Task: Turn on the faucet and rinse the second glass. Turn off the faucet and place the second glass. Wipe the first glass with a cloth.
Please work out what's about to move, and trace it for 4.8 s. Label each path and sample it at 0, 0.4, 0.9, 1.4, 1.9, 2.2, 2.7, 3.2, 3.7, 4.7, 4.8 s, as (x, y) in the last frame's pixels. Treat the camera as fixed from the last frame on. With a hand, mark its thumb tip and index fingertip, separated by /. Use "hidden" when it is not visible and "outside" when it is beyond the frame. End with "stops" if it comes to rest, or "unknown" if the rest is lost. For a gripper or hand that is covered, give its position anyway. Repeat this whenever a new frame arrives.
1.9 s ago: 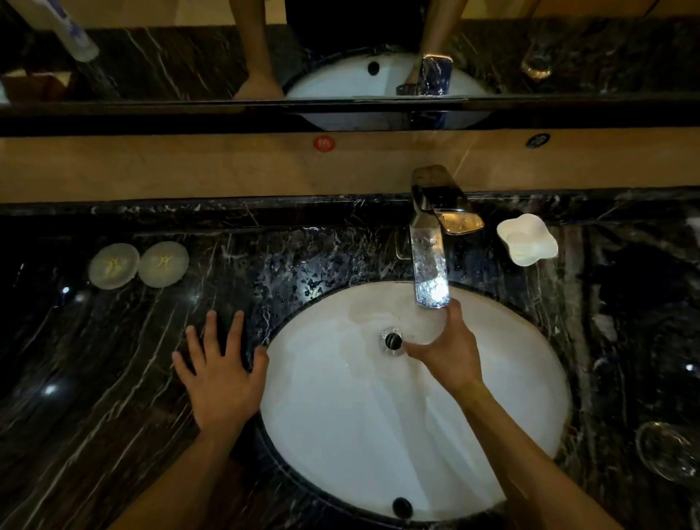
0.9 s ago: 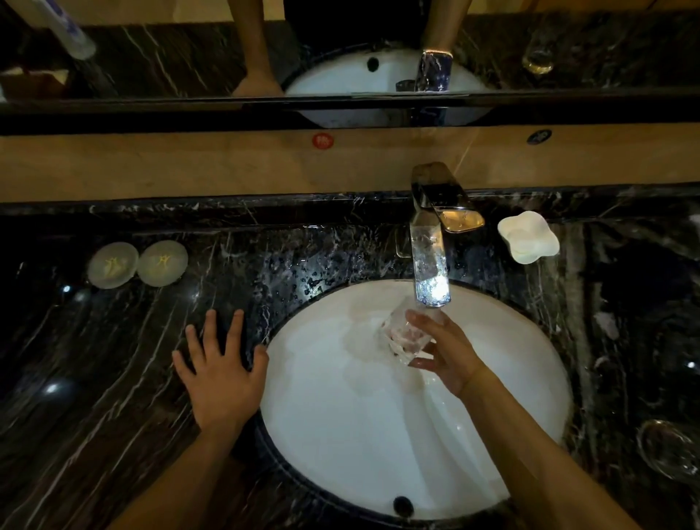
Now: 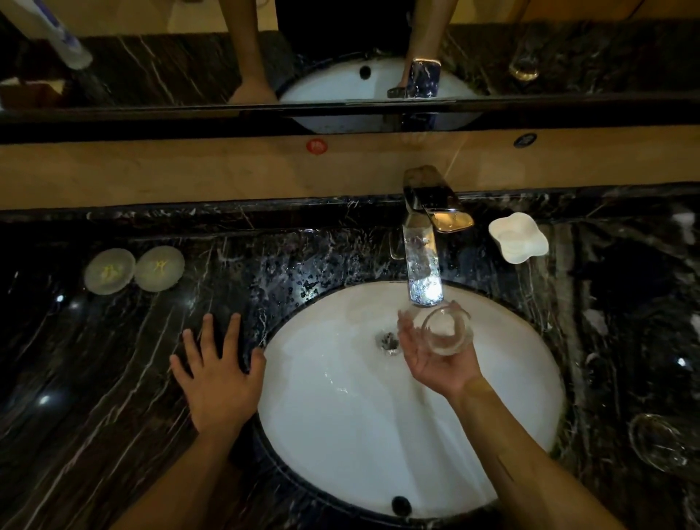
clear drinking glass: (443, 330) (410, 333) (489, 410) (496, 399) (543, 442) (553, 456) (622, 508) outside outside outside outside
clear drinking glass: (662, 444) (662, 444) (662, 444) (662, 444) (662, 444) (662, 444) (662, 444) (662, 444) (662, 444) (669, 441) (677, 438)
dark navy cloth: (632, 266) (632, 266) (632, 266) (632, 266) (632, 266) (632, 266) (632, 266) (632, 266) (632, 266) (651, 275) (651, 275)
left hand: (257, 350)/(232, 318) (257, 350)/(232, 319) (259, 351)/(233, 318) (337, 310)/(320, 266) (446, 273)/(457, 204) (440, 292)/(453, 219) (465, 364)/(467, 306) (563, 521)/(561, 462) (613, 503)/(594, 449) (648, 289)/(659, 253) (653, 284)/(653, 253)
right hand: (445, 299)/(404, 310) (391, 338)/(408, 308) (443, 405)/(467, 386) (469, 408)/(495, 360) (503, 455)/(542, 397) (510, 468)/(550, 411) (564, 515)/(614, 461) outside outside (679, 475)/outside (691, 474)/outside

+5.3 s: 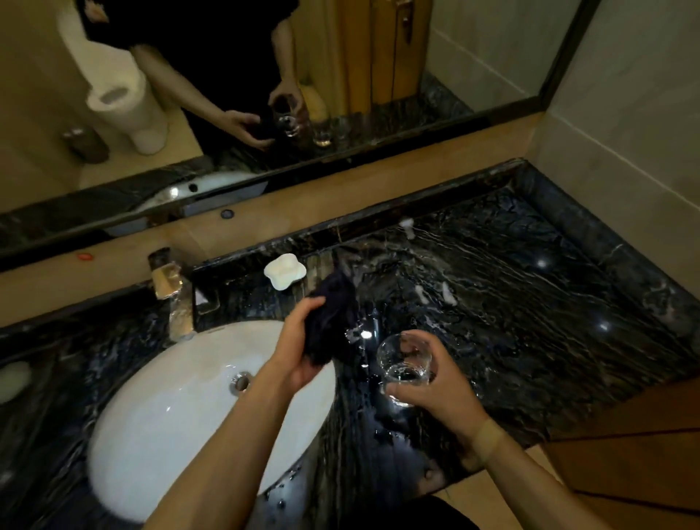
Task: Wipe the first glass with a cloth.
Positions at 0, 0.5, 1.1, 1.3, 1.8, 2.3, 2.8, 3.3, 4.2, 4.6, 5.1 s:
clear drinking glass: (404, 368) (412, 390) (429, 407) (410, 390) (421, 393) (397, 374) (407, 392) (402, 372) (412, 370) (411, 376) (414, 381)
dark navy cloth: (331, 315) (387, 396) (428, 426) (399, 396) (428, 401) (387, 377) (408, 399) (398, 379) (411, 379) (405, 380) (411, 385)
left hand: (332, 303)/(346, 300) (393, 430)/(389, 386) (444, 458)/(445, 407) (430, 425)/(416, 382) (428, 449)/(463, 397) (421, 406)/(417, 368) (403, 428)/(436, 392) (425, 410)/(419, 348) (425, 407)/(432, 347) (417, 413)/(421, 364) (408, 418)/(446, 387)
right hand: (387, 390)/(400, 339) (398, 433)/(398, 363) (435, 463)/(400, 383) (432, 387)/(418, 361) (414, 348)/(410, 382) (431, 359)/(410, 342) (391, 345)/(382, 385) (420, 337)/(402, 336) (429, 334)/(409, 337) (416, 337)/(397, 334) (397, 346)/(397, 370)

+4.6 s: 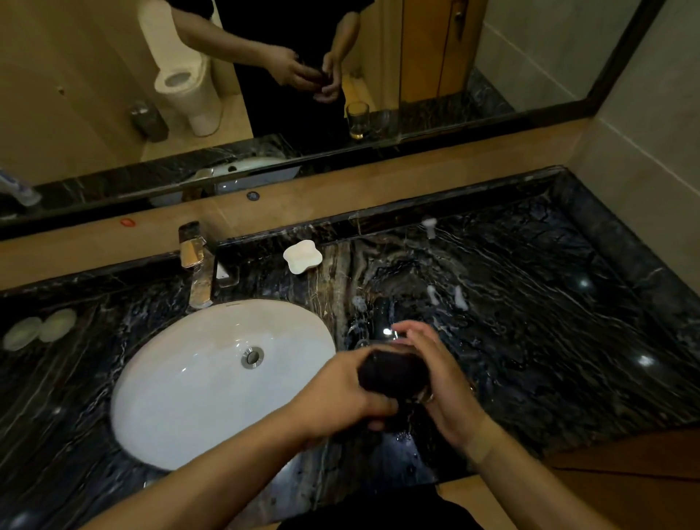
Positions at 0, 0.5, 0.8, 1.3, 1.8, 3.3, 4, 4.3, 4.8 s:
clear drinking glass: (400, 370) (403, 376) (395, 357) (403, 373) (392, 356) (388, 344) (385, 351) (393, 384) (384, 377)
dark navy cloth: (390, 373) (396, 378) (385, 358) (397, 379) (382, 355) (380, 344) (377, 352) (383, 390) (377, 391)
left hand: (396, 405)/(408, 359) (389, 409)/(430, 386) (391, 386)/(406, 345) (397, 409)/(432, 368) (406, 388)/(411, 349) (400, 383)/(405, 339) (396, 394)/(402, 345) (364, 414)/(409, 383) (378, 413)/(398, 375)
right hand: (406, 332)/(390, 327) (389, 339)/(385, 362) (407, 321)/(387, 326) (394, 336)/(384, 355) (415, 330)/(399, 326) (403, 313)/(390, 318) (395, 320)/(384, 328) (375, 341)/(364, 372) (376, 420)/(357, 352)

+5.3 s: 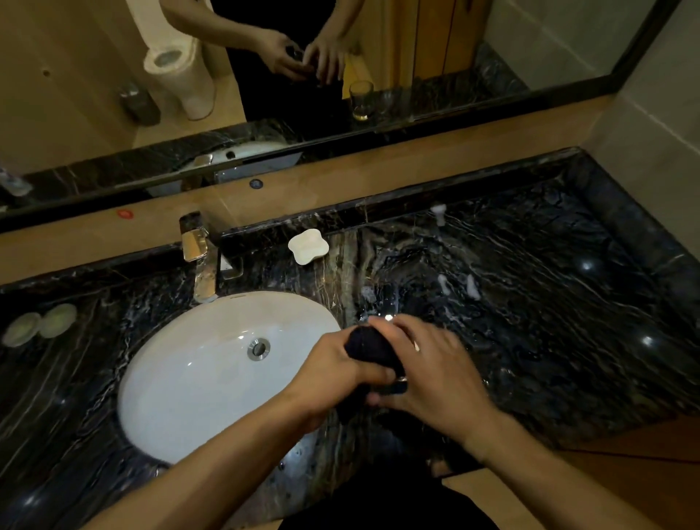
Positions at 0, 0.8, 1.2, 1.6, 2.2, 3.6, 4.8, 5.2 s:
clear drinking glass: (394, 355) (400, 358) (411, 390) (411, 340) (410, 339) (412, 324) (386, 356) (400, 351)
dark navy cloth: (371, 350) (394, 362) (358, 376) (329, 310) (375, 312) (386, 329) (353, 313) (358, 343)
left hand: (390, 380)/(395, 348) (399, 391)/(408, 357) (364, 386)/(389, 356) (336, 335)/(335, 277) (384, 309)/(382, 285) (405, 342)/(401, 307) (360, 310)/(363, 287) (362, 348)/(369, 323)
right hand: (374, 401)/(375, 317) (386, 395)/(377, 314) (417, 436)/(370, 376) (401, 342)/(407, 294) (393, 305)/(406, 298) (415, 287)/(381, 299) (397, 308)/(356, 317) (398, 302)/(355, 322)

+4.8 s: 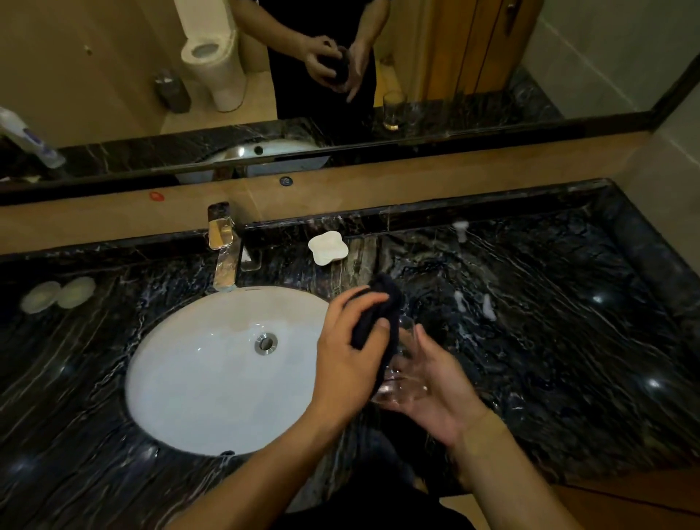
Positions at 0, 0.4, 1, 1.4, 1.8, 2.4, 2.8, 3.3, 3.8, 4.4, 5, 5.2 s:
clear drinking glass: (402, 366) (419, 363) (404, 365) (403, 359) (402, 351) (412, 352) (384, 344) (380, 350) (395, 361) (424, 309) (429, 273) (430, 274)
dark navy cloth: (377, 319) (381, 350) (410, 379) (378, 320) (364, 331) (376, 353) (347, 315) (346, 332) (352, 400) (326, 391) (355, 396) (359, 396)
left hand: (384, 317)/(390, 294) (384, 355)/(393, 331) (408, 406)/(425, 385) (389, 331)/(397, 309) (370, 334)/(377, 313) (382, 363)/(389, 337) (353, 312)/(357, 290) (347, 326)/(353, 310) (361, 362)/(390, 361) (345, 380)/(348, 365) (346, 420)/(364, 395) (350, 418)/(367, 392)
right hand: (419, 320)/(376, 323) (422, 314)/(376, 328) (427, 333)/(377, 350) (420, 322)/(383, 321) (416, 313)/(377, 322) (412, 318)/(377, 321) (388, 321)/(372, 325) (374, 326)/(370, 318) (366, 384)/(390, 312) (396, 317)/(434, 268) (409, 279)/(439, 248) (411, 280)/(441, 248)

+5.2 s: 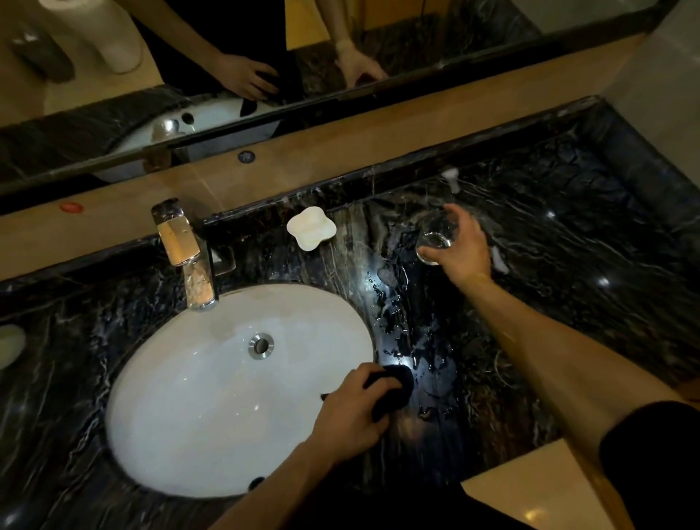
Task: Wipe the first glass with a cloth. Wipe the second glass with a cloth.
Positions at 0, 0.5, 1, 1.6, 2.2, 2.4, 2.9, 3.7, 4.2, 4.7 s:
clear drinking glass: hidden (538, 372) (545, 372) (573, 389) (576, 401) (586, 383) (590, 378) (587, 365) (561, 376) (571, 391)
dark navy cloth: (392, 389) (394, 392) (402, 393) (585, 403) (571, 408) (567, 383) (586, 387) (565, 364) (558, 383) (563, 396)
left hand: (388, 416)/(399, 383) (400, 415)/(408, 381) (413, 416)/(407, 377) (578, 437)/(589, 380) (585, 453)/(584, 371) (590, 424)/(580, 364) (613, 421)/(613, 355) (612, 396)/(591, 345) (574, 399)/(574, 344) (556, 419)/(592, 381)
right hand: (417, 249)/(445, 206) (542, 297)/(551, 272) (512, 394)/(546, 337) (537, 413)/(553, 350) (562, 445)/(526, 349) (571, 419)/(549, 328) (612, 335)/(574, 339) (611, 340)/(576, 321) (573, 327)/(518, 331) (545, 331)/(555, 381)

